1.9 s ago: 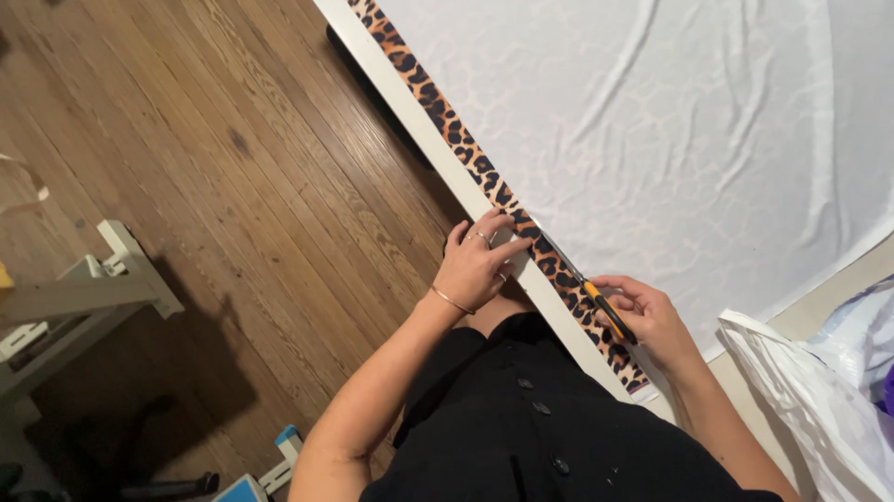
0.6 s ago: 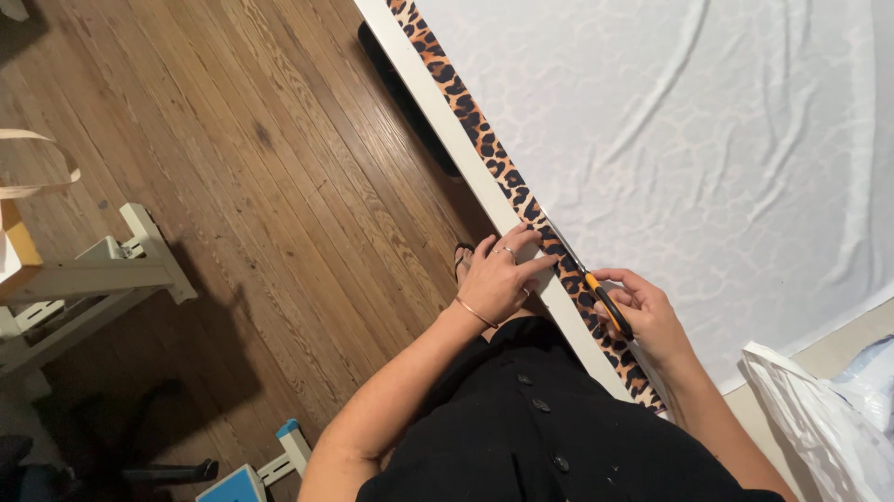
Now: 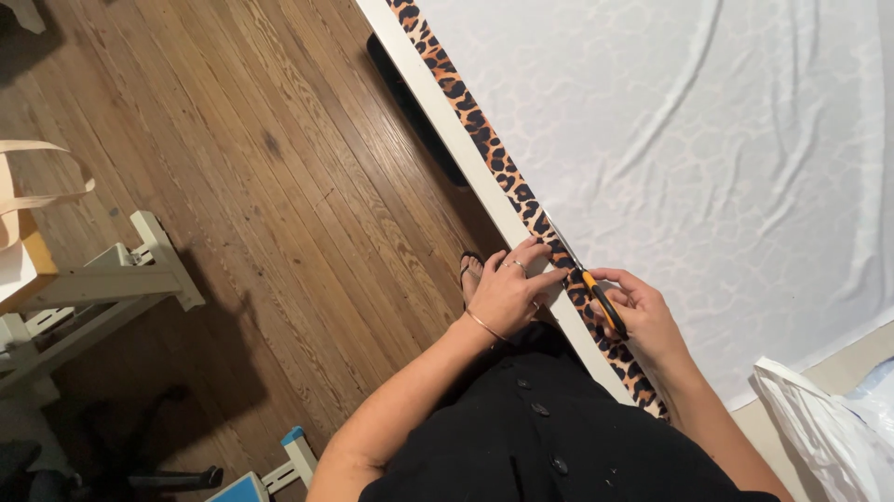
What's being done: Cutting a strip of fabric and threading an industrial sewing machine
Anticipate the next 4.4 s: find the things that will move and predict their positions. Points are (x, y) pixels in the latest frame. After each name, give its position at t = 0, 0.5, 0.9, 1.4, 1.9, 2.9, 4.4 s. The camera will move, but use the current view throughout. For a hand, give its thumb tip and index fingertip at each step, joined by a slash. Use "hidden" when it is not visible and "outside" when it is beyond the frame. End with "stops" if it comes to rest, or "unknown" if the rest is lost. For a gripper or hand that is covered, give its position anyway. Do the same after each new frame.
orange and black scissors: (587, 278) (581, 265) (576, 256) (564, 242) (563, 236) (552, 206) (520, 162)
left hand: (545, 301)/(565, 275) (545, 302)/(565, 275) (545, 302)/(564, 275) (540, 308)/(562, 277) (491, 216)/(504, 201) (482, 197)/(504, 177) (479, 193)/(500, 175)
right hand: (589, 306)/(589, 276) (583, 294)/(582, 265) (579, 282)/(580, 255) (568, 267)/(569, 241) (568, 265)/(569, 237) (555, 231)/(554, 206) (522, 183)/(525, 162)

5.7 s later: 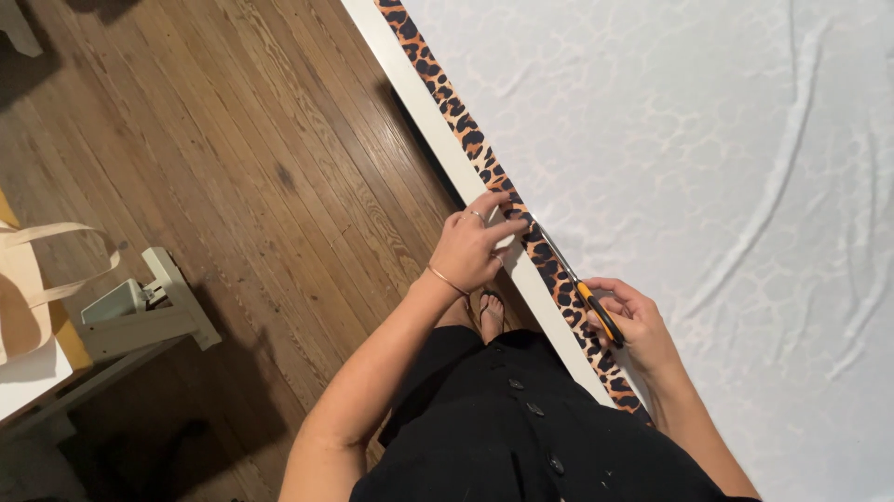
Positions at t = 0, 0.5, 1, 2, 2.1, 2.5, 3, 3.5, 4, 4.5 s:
orange and black scissors: (581, 287) (576, 277) (565, 262) (551, 242) (548, 238) (543, 228) (533, 214) (522, 203) (515, 194) (509, 184)
left hand: (507, 255)/(526, 224) (505, 262)/(526, 233) (502, 259)/(520, 231) (500, 257)/(521, 232) (500, 257)/(521, 232) (501, 255)/(521, 233) (498, 253)/(518, 237) (496, 258)/(512, 242) stops
right hand: (586, 317)/(584, 286) (580, 304)/(579, 275) (568, 292)/(567, 262) (554, 271)/(555, 241) (551, 266)/(552, 237) (546, 255)/(547, 227) (536, 241)/(538, 213) (525, 229)/(528, 203) (517, 218)/(520, 193) (508, 208)/(513, 185)

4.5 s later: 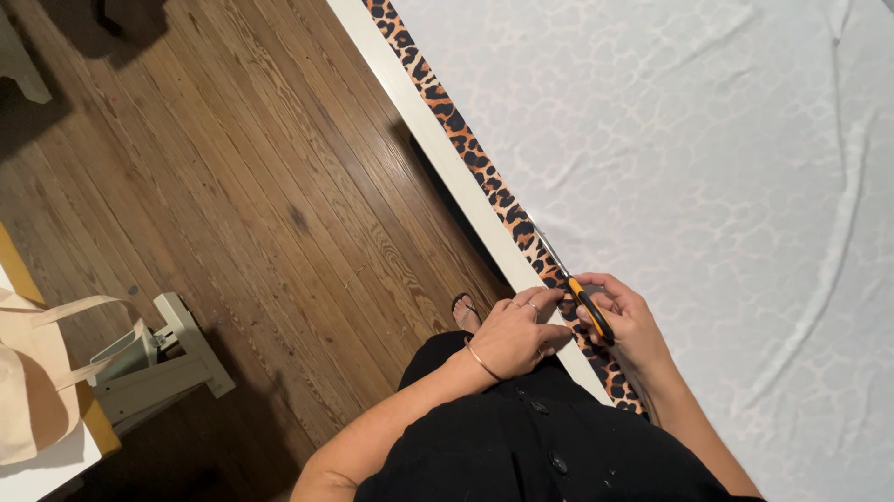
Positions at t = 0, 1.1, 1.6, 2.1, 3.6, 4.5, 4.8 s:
orange and black scissors: (573, 283) (561, 262) (553, 251) (549, 242) (526, 208) (528, 199) (525, 192)
left hand: (553, 353)/(570, 335) (554, 355)/(574, 334) (553, 352)/(574, 334) (490, 227)/(500, 190) (478, 229)/(501, 203) (459, 182)/(474, 146) (459, 183)/(472, 149)
right hand: (575, 311)/(575, 283) (568, 289)/(566, 259) (555, 279)/(554, 249) (553, 268)/(552, 241) (528, 233)/(529, 207) (530, 227)/(530, 199) (524, 217)/(525, 190)

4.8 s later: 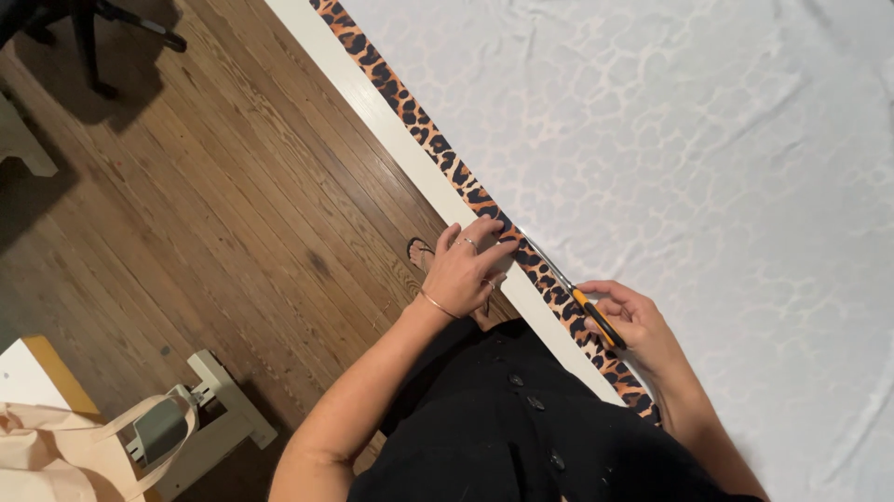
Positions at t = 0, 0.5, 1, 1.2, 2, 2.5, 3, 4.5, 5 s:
orange and black scissors: (577, 294) (574, 293) (563, 284) (555, 277) (539, 259) (522, 242) (513, 231) (487, 201) (488, 191)
left hand: (503, 277)/(514, 245) (505, 278)/(516, 250) (506, 277)/(514, 253) (506, 277)/(514, 253) (506, 278)/(512, 252) (505, 276)/(512, 249) (500, 273)/(508, 250) (490, 284)/(505, 273) (479, 251)/(497, 244)
right hand: (582, 324)/(575, 288) (577, 323)/(571, 286) (568, 314)/(562, 280) (555, 308)/(553, 274) (544, 285)/(543, 255) (525, 268)/(525, 238) (519, 258)/(519, 229) (491, 226)/(491, 199) (493, 215)/(492, 188)

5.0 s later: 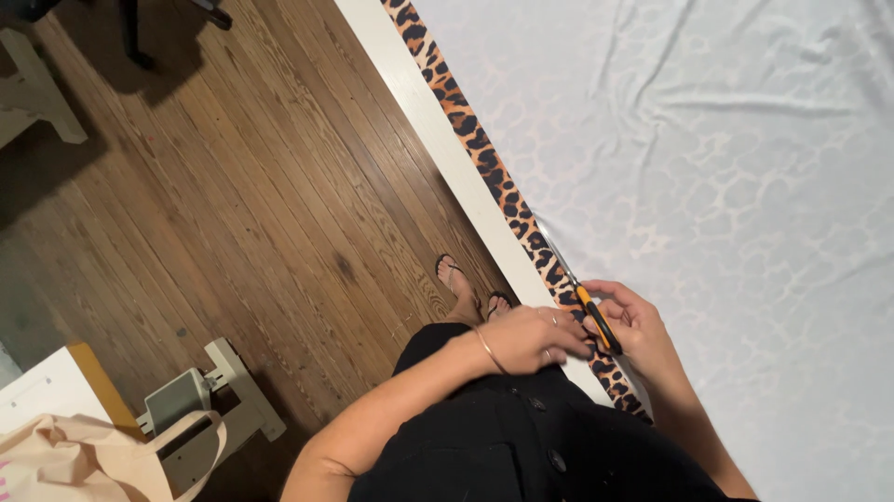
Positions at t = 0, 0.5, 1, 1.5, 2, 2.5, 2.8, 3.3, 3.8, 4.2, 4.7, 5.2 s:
orange and black scissors: (581, 293) (569, 271) (559, 258) (552, 245) (544, 233) (535, 217) (525, 205) (519, 188) (512, 172) (504, 156) (493, 143) (485, 134)
left hand: (566, 354)/(585, 350) (512, 269)/(525, 240) (509, 266)/(525, 243) (509, 263)/(526, 241) (508, 266)/(526, 241) (509, 267)/(524, 241) (506, 268)/(522, 243) (503, 268)/(518, 248) (499, 267)/(518, 249) (497, 265)/(516, 248) (500, 272)/(520, 257) (498, 275)/(521, 263)
right hand: (586, 322)/(584, 288) (571, 301)/(570, 270) (559, 286)/(560, 255) (552, 274)/(552, 242) (546, 261)/(548, 232) (537, 244)/(539, 216) (526, 230)/(528, 201) (521, 214)/(523, 186) (514, 198)/(516, 171) (505, 181)/(507, 154) (492, 168)/(495, 141) (485, 157)/(489, 134)

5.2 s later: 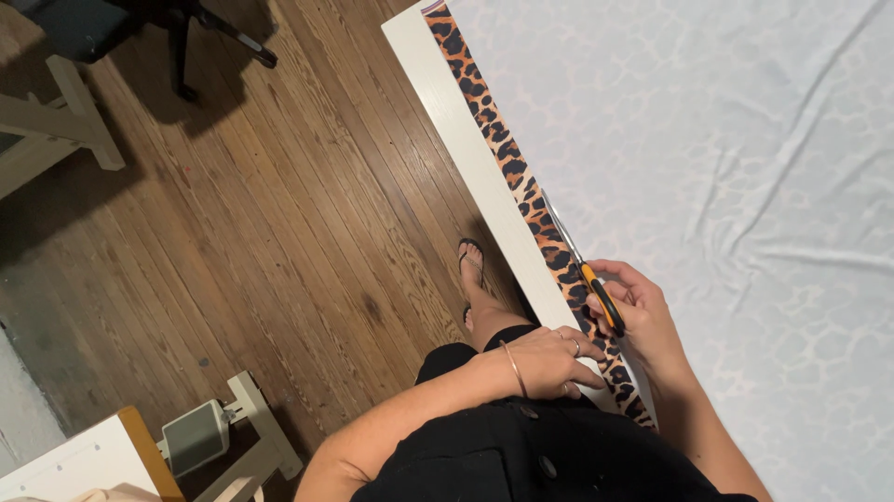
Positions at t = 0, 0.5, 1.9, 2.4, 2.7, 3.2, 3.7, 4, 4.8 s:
orange and black scissors: (587, 272) (578, 256) (567, 215) (560, 206) (554, 196) (543, 180) (536, 164) (526, 150) (521, 138)
left hand: (579, 396)/(602, 386) (566, 318)/(584, 308) (523, 248)/(543, 220) (520, 246)/(540, 220) (521, 246)/(539, 222) (520, 249)/(538, 225) (514, 249)/(531, 228) (515, 247)/(533, 228) (469, 141)/(482, 106)
right hand: (588, 299)/(588, 270) (579, 282)/(580, 252) (567, 244)/(570, 214) (561, 234)/(563, 205) (557, 220)/(559, 196) (547, 203)/(549, 181) (535, 189)/(540, 166) (525, 174)/(530, 150) (522, 160)/(528, 139)

